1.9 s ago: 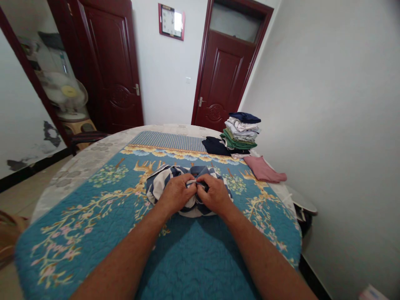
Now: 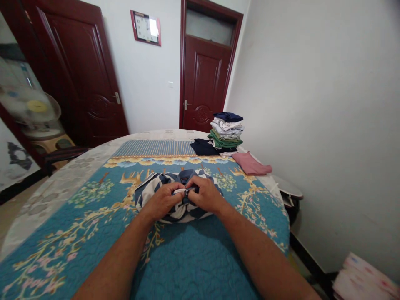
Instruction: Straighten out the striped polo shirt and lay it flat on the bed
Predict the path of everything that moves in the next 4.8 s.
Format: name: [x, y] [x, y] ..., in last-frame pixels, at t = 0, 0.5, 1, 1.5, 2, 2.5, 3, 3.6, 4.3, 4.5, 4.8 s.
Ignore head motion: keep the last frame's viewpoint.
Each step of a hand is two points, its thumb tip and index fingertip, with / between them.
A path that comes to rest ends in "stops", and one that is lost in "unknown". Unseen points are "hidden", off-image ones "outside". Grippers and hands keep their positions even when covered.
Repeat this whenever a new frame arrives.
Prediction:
left hand: [187, 191]/[188, 195] [188, 192]/[188, 192] [186, 183]/[186, 186] [185, 185]/[187, 187] [186, 186]/[187, 188] [187, 188]/[187, 192] stops

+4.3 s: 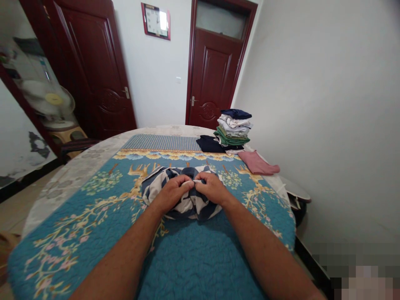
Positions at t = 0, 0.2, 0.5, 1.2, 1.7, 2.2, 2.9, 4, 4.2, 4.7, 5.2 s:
left hand: [194, 182]/[193, 187] [194, 186]/[194, 189] [193, 187]/[192, 188] [196, 194]/[194, 197] [195, 191]/[192, 195] [181, 200]/[189, 186] [178, 176]/[181, 171] [183, 174]/[184, 178] [187, 177]/[183, 185] [190, 181]/[187, 190] [189, 182]/[187, 191]
right hand: [196, 185]/[195, 186] [196, 185]/[196, 187] [196, 187]/[196, 187] [197, 191]/[197, 191] [198, 192]/[195, 190] [204, 190]/[202, 186] [213, 183]/[211, 181] [206, 179]/[202, 177] [200, 185]/[195, 185] [194, 189]/[191, 187] [194, 188]/[192, 187]

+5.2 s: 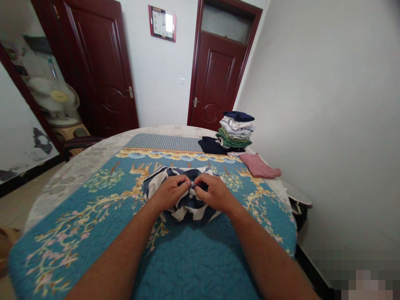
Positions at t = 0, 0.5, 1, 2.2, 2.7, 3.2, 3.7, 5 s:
left hand: [192, 182]/[189, 191] [193, 192]/[193, 195] [191, 189]/[193, 192] [193, 190]/[193, 194] [193, 190]/[193, 194] [195, 188]/[196, 189] stops

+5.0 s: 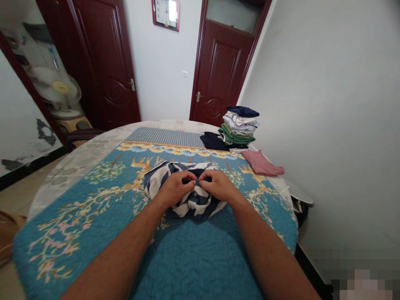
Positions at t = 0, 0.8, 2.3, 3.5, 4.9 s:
left hand: [195, 182]/[197, 183] [195, 184]/[197, 182] [192, 184]/[190, 182] [195, 186]/[196, 179] [193, 183]/[190, 180]

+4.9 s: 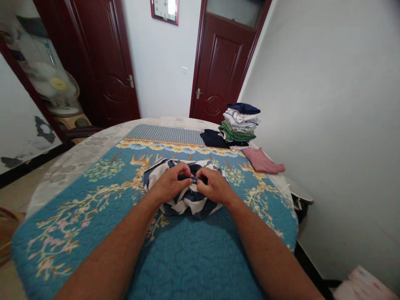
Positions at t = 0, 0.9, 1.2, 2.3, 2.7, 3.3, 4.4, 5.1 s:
left hand: [192, 181]/[189, 177] [192, 182]/[186, 178] [193, 183]/[187, 180] [192, 181]/[193, 180] [191, 180]/[182, 177] [190, 180]/[179, 177] [191, 182]/[184, 177] [188, 175]/[185, 178]
right hand: [199, 182]/[197, 182] [198, 183]/[196, 183] [197, 182]/[196, 183] [198, 181]/[197, 177] [195, 177]/[196, 176] [191, 180]/[193, 179] [194, 184]/[192, 184] [193, 181]/[191, 181]

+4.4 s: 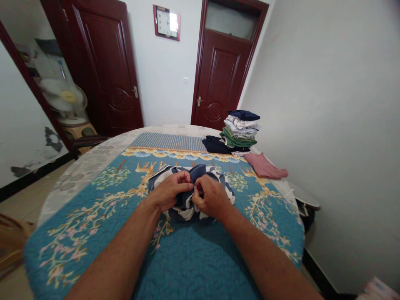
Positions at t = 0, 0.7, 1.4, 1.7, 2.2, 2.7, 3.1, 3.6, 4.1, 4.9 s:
left hand: [195, 188]/[188, 183] [193, 182]/[189, 185] [191, 185]/[188, 185] [189, 183]/[188, 180] [187, 186]/[192, 186] [196, 186]/[199, 186] [202, 203]/[201, 211] [221, 219]/[216, 223] [195, 180]/[196, 178] [197, 175]/[198, 179]
right hand: [198, 190]/[196, 190] [197, 187]/[195, 188] [198, 186]/[191, 182] [200, 184]/[191, 181] [204, 182]/[198, 178] [217, 177]/[211, 157] [215, 178]/[208, 180] [211, 185]/[207, 185] [222, 170]/[216, 166] [222, 169]/[220, 172]

